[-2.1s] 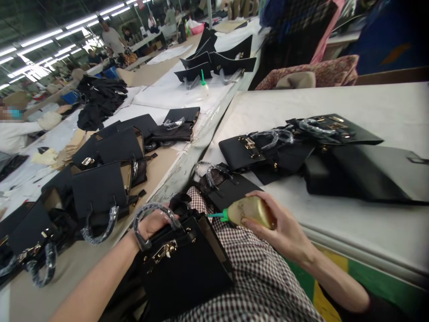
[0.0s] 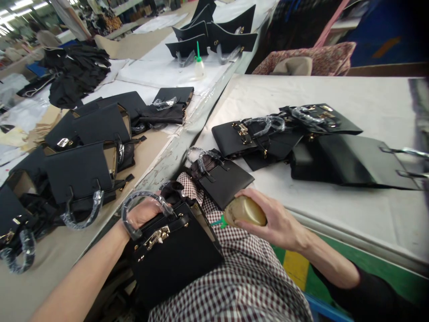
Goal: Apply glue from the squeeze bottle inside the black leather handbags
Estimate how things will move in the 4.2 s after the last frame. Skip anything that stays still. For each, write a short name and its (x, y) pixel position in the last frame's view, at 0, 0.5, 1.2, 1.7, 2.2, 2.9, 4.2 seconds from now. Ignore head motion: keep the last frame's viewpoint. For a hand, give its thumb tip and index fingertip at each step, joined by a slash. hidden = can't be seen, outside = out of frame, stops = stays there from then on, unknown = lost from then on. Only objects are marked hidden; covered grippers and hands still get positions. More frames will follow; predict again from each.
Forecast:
black leather handbag with gold clasp: (174, 252) (165, 235) (172, 235) (169, 237) (168, 240) (172, 243) (172, 240)
yellowish glue squeeze bottle with green nozzle: (244, 213) (253, 210) (225, 194) (229, 201) (234, 205) (239, 220) (237, 232)
left hand: (177, 209)/(181, 199) (168, 206)/(168, 198) (171, 241)/(175, 229) (169, 245)/(173, 229) (167, 265)/(171, 257) (170, 275)/(179, 258) (170, 263)/(175, 251)
right hand: (236, 220)/(237, 199) (245, 214)/(247, 197) (220, 199)/(225, 184) (224, 202)/(227, 191) (228, 204)/(231, 194) (234, 215)/(234, 213) (237, 225)/(235, 226)

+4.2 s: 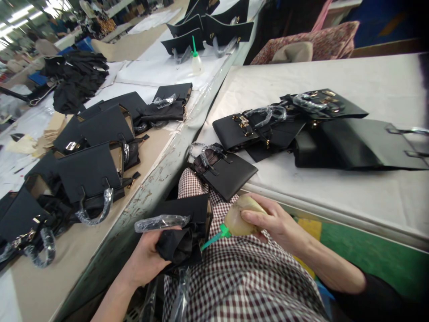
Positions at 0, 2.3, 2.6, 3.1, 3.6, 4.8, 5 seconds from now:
black leather handbag with gold clasp: (181, 229) (171, 231) (171, 191) (187, 173) stops
yellowish glue squeeze bottle with green nozzle: (243, 217) (257, 217) (269, 185) (259, 154) (248, 150) (246, 162) (249, 159)
left hand: (181, 249)/(184, 238) (143, 227)/(143, 219) (152, 182)/(150, 178) (169, 159)/(166, 155) (170, 159)/(167, 156) stops
right hand: (242, 211)/(240, 213) (265, 201)/(252, 213) (276, 180)/(265, 174) (257, 160)/(264, 142) (242, 158)/(253, 134) (239, 166)/(248, 148) (242, 164)/(252, 146)

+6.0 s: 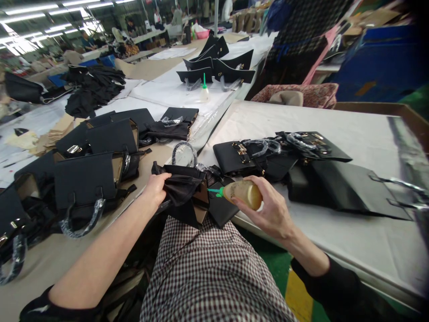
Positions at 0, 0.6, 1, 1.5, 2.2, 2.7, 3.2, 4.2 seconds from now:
black leather handbag with gold clasp: (185, 193) (186, 193) (185, 194) (180, 196) (164, 215) (159, 240) (158, 245) (162, 246)
yellowish glue squeeze bottle with green nozzle: (242, 194) (237, 201) (235, 209) (235, 219) (240, 222) (235, 229) (234, 229) (221, 262)
left hand: (173, 175)/(169, 172) (175, 175)/(170, 171) (173, 175)/(168, 172) (167, 180)/(162, 178) (148, 200)/(145, 193) (137, 234)/(131, 224) (140, 242)/(133, 228) (143, 246)/(142, 234)
right hand: (234, 198)/(243, 181) (230, 204)/(238, 190) (230, 209)/(237, 199) (233, 218)/(237, 211) (240, 220)/(242, 215) (230, 231)/(237, 218) (233, 227)/(237, 222) (219, 256)/(221, 257)

